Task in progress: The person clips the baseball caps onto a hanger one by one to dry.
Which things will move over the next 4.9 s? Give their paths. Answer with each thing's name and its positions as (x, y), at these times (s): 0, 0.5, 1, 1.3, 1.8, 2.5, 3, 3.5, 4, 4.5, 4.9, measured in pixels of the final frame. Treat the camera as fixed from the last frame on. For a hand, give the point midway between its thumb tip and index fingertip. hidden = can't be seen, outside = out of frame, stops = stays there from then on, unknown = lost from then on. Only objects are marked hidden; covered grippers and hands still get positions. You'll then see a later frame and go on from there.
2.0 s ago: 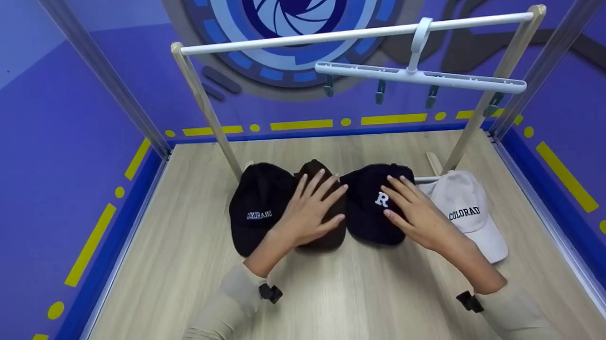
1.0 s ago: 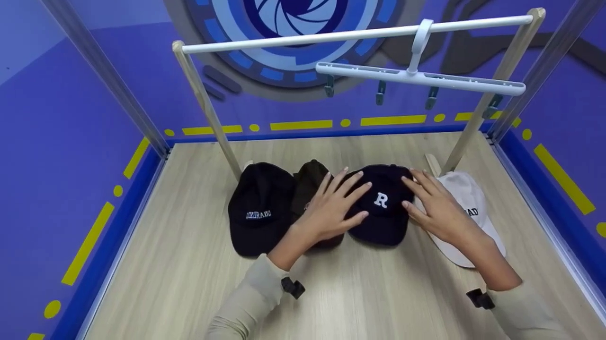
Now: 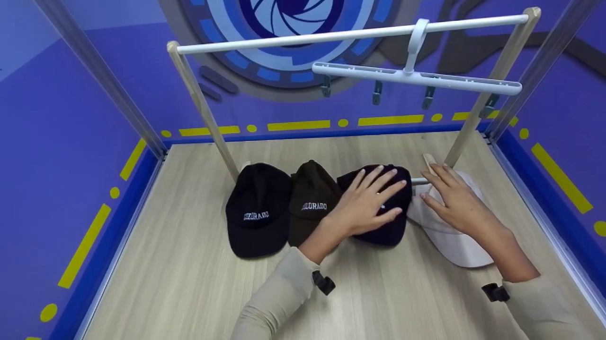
left hand: (405, 198) (419, 200) (416, 211) (424, 212) (434, 207) (440, 188) (434, 188) (432, 193) (435, 193) (441, 196) (439, 202)
right hand: (424, 187) (429, 186) (441, 186) (446, 184) (455, 184) (458, 181) (456, 181) (454, 182) (455, 185) (459, 183) (460, 188)

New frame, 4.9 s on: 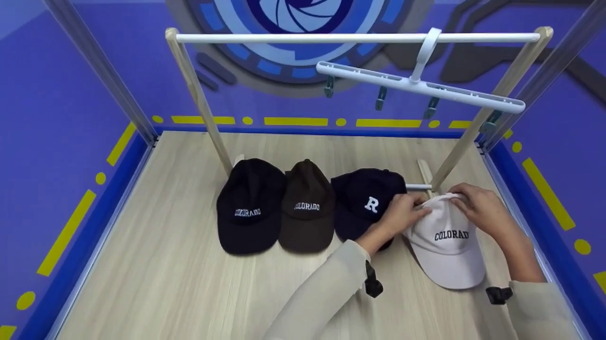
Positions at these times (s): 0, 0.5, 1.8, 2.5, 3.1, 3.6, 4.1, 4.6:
white Colorado baseball cap: (447, 240) (443, 242) (447, 217) (447, 204) (436, 200) (431, 199) (432, 197) (439, 195)
left hand: (430, 212) (427, 211) (436, 192) (438, 178) (436, 171) (440, 170) (442, 169) (449, 163)
right hand: (452, 200) (449, 202) (464, 183) (469, 170) (460, 168) (459, 167) (462, 167) (471, 164)

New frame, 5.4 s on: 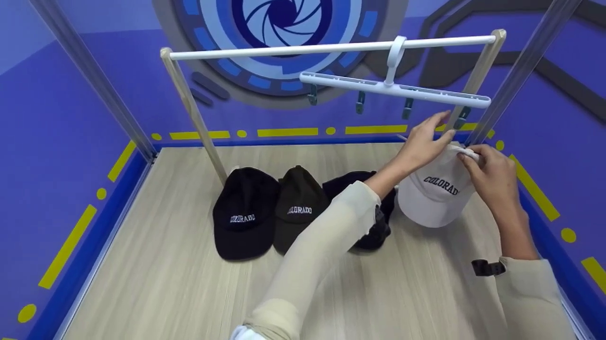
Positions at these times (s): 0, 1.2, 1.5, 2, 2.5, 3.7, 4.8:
white hanger with green clips: (389, 89) (384, 88) (380, 88) (379, 86) (380, 87) (377, 82) (377, 82)
left hand: (454, 126) (460, 129) (454, 132) (452, 136) (451, 137) (407, 151) (321, 179)
right hand: (464, 158) (465, 159) (461, 161) (459, 165) (459, 158) (456, 157) (401, 171)

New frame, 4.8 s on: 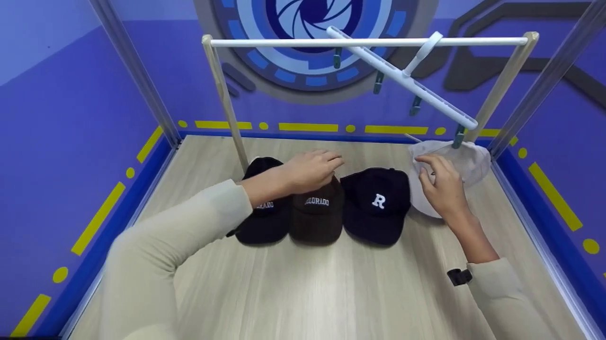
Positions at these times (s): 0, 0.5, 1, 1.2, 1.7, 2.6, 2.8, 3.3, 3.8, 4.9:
left hand: (343, 169) (300, 174) (322, 168) (332, 167) (343, 177) (361, 182) unknown
right hand: (422, 166) (403, 163) (400, 167) (399, 167) (396, 169) (398, 174) stops

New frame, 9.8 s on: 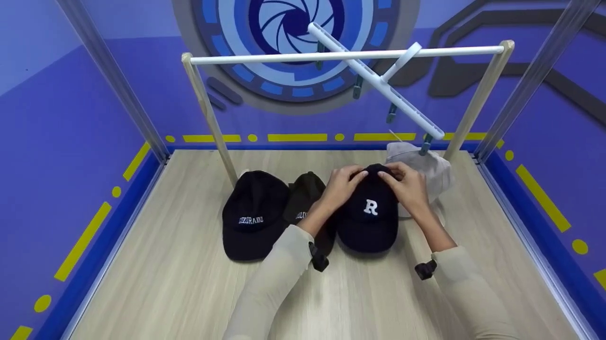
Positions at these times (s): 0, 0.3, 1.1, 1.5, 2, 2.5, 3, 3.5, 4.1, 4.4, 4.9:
navy baseball cap with white R: (368, 210) (367, 207) (368, 202) (369, 200) (369, 196) (369, 190) (371, 185) (375, 182) stops
left hand: (371, 175) (370, 173) (373, 167) (375, 164) (377, 159) (378, 154) (382, 148) (387, 130) (393, 110) (396, 111) (399, 117)
right hand: (384, 173) (383, 171) (387, 166) (389, 164) (390, 160) (392, 154) (397, 151) (403, 150) stops

